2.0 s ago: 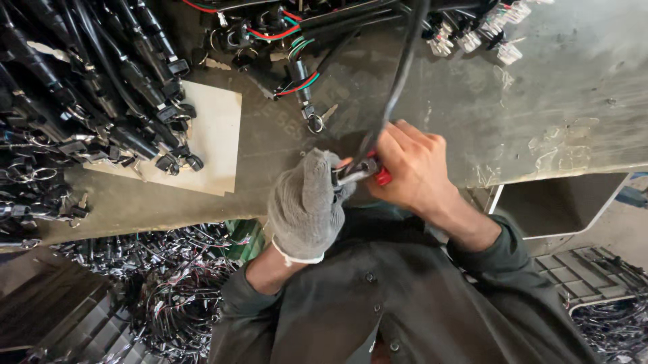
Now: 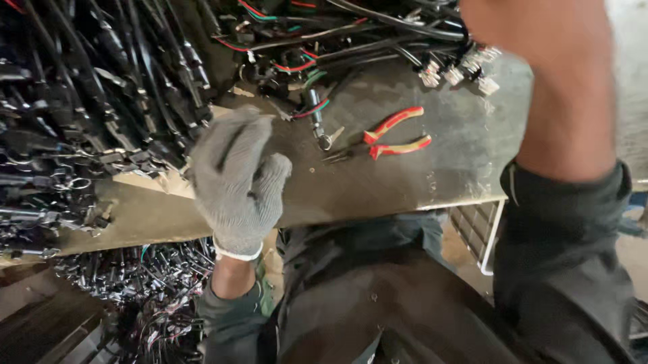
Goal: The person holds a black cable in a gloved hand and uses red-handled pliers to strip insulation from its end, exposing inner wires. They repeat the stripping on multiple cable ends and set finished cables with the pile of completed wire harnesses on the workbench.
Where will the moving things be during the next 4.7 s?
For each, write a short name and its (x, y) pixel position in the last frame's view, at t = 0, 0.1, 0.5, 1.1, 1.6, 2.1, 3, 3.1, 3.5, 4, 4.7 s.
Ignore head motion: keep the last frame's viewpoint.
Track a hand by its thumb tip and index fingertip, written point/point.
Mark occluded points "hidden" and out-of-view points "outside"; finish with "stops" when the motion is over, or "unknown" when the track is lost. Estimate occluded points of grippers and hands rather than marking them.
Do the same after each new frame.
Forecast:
black cable with key switch: hidden (324, 33) (410, 114) (349, 206) (459, 240) (405, 165) (253, 146) (267, 130) (299, 108) (285, 146) (290, 103)
left hand: (296, 157)/(266, 119) (320, 178)/(285, 129) (354, 199)/(364, 175) (317, 197)/(324, 172) (435, 277)/(419, 235) (362, 214)/(377, 220) (358, 198)/(342, 172) (359, 196)/(339, 168) (355, 194)/(339, 152) (360, 215)/(367, 182) (323, 170)/(332, 143)

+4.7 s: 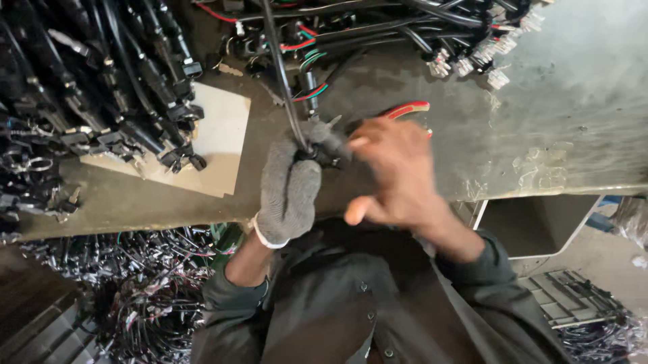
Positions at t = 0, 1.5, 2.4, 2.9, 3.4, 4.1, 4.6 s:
red-handled pliers: (390, 115) (376, 175) (373, 184) (365, 147) (381, 137) stops
black cable with key switch: (283, 86) (393, 105) (431, 176) (227, 182) hidden hidden hidden
black cable with key switch: hidden hidden hidden hidden hidden (382, 127) (312, 304)
left hand: (317, 163)/(328, 133) (347, 193)/(325, 153) (356, 237)/(365, 171) (267, 173)/(242, 145) (267, 131)/(223, 71) (346, 207)/(363, 204) (325, 177)/(342, 168)
right hand: (342, 207)/(364, 135) (357, 165)/(371, 154) (328, 181)/(357, 164) (341, 174)/(368, 122) (420, 8)/(420, 18) (417, 148)/(389, 135) (330, 319)/(320, 289)

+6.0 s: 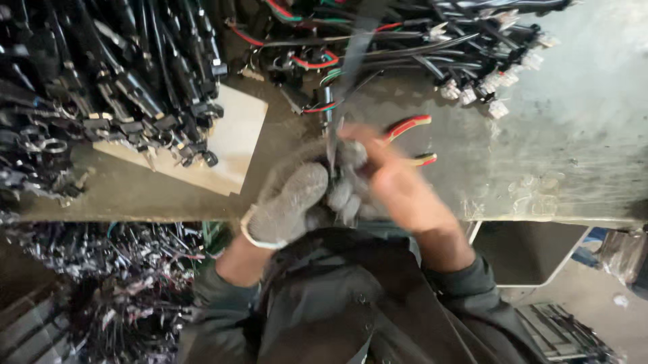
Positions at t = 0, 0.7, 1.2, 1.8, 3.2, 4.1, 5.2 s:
red-handled pliers: (393, 135) (393, 135) (393, 135) (393, 135) (378, 184) (377, 189) (376, 197)
black cable with key switch: (342, 96) (250, 165) (271, 133) (267, 193) (407, 135) (375, 120) (426, 163)
left hand: (327, 183)/(347, 174) (354, 190)/(343, 165) (355, 191)/(344, 160) (357, 219)/(359, 202) (358, 231)/(354, 169) (360, 217)/(339, 165) (356, 232)/(370, 181)
right hand: (378, 176)/(371, 146) (358, 184)/(355, 156) (357, 182)/(352, 182) (354, 219)/(326, 200) (346, 175)/(374, 166) (360, 191)/(374, 170) (340, 194)/(370, 179)

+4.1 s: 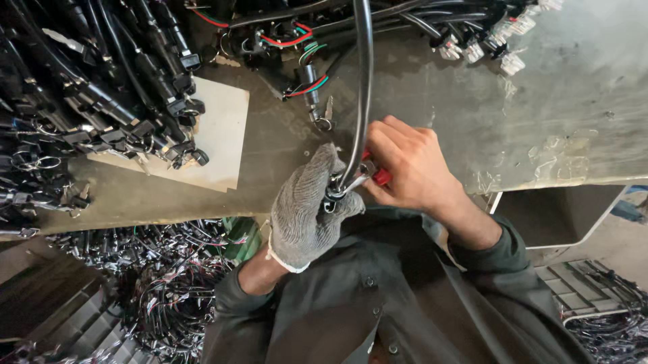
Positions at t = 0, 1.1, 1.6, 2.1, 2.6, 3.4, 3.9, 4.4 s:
red-handled pliers: (375, 172) (375, 181) (372, 138) (381, 134) stops
black cable with key switch: (364, 96) (424, 142) (161, 163) hidden hidden hidden hidden hidden
black cable with key switch: hidden hidden hidden hidden (420, 147) (390, 226) (428, 196) (294, 178)
left hand: (360, 203)/(329, 152) (353, 223)/(363, 168) (204, 163)/(126, 115) (241, 107)/(171, 51) (340, 188)/(345, 172) (369, 233)/(381, 231) (371, 210)/(375, 200) (338, 177)/(328, 152)
right hand: (359, 174)/(370, 151) (338, 180)/(368, 161) (350, 151)/(368, 103) (370, 63)/(360, 56) (406, 190)/(381, 185) (404, 292)/(391, 242) (633, 191)/(625, 133) (358, 182)/(359, 143)

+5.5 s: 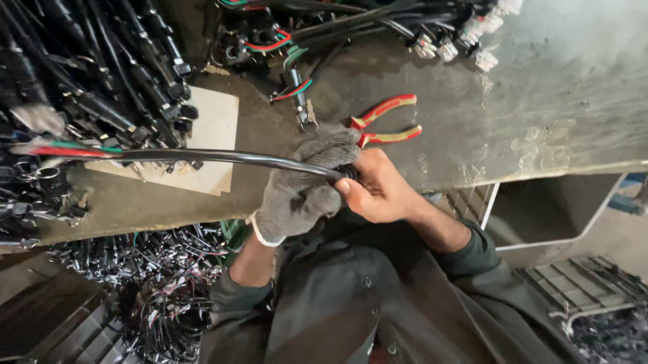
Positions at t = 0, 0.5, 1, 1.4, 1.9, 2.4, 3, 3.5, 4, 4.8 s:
red-handled pliers: (367, 131) (367, 131) (360, 132) (410, 150) (360, 159) (365, 162) (355, 172) (352, 164) (373, 123) (373, 123)
black cable with key switch: (238, 158) (235, 207) (241, 91) (348, 96) (369, 106) (371, 99) (374, 110) (373, 111) (183, 117) hidden
left hand: (341, 185)/(346, 152) (334, 209)/(337, 197) (276, 155)/(286, 133) (311, 189)/(325, 161) (323, 206)/(310, 141) (339, 186)/(305, 152) (326, 187)/(311, 146) (327, 189)/(310, 142) (215, 136)/(155, 89) (294, 174)/(313, 164)
right hand: (340, 182)/(338, 176) (335, 211)/(320, 202) (335, 183)/(357, 123) (373, 157)/(369, 137) (332, 158)/(356, 138) (345, 159)/(366, 147) (331, 173)/(350, 157) (340, 165)/(345, 143) (332, 42)/(310, 17) (295, 266)/(285, 265)

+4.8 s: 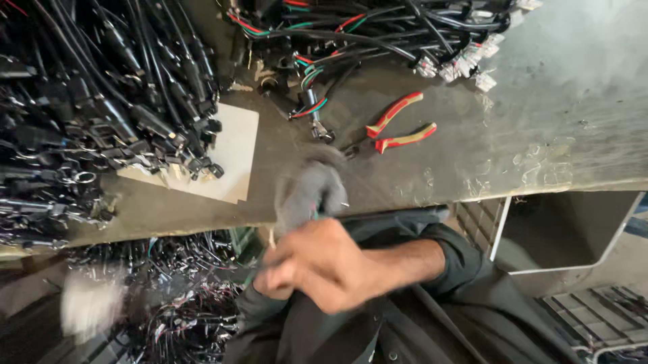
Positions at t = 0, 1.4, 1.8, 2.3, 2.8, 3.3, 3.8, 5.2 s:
red-handled pliers: (382, 138) (382, 138) (382, 138) (382, 138) (382, 138) (382, 138) (382, 138) (365, 175)
black cable with key switch: (248, 269) (275, 124) (254, 197) (234, 177) (245, 132) (241, 157) (260, 115) (363, 118)
left hand: (307, 183)/(325, 175) (328, 187)/(335, 170) (334, 188)/(312, 165) (338, 182)/(321, 148) (333, 176)/(323, 159) (346, 198)/(345, 161) (331, 194)/(334, 193) (344, 217)/(317, 162)
right hand: (307, 263)/(298, 262) (353, 175)/(334, 147) (352, 176)/(344, 152) (348, 183)/(341, 157) (342, 178)/(337, 153) (343, 188)/(333, 183) (340, 200)/(328, 172) (347, 177)/(353, 159)

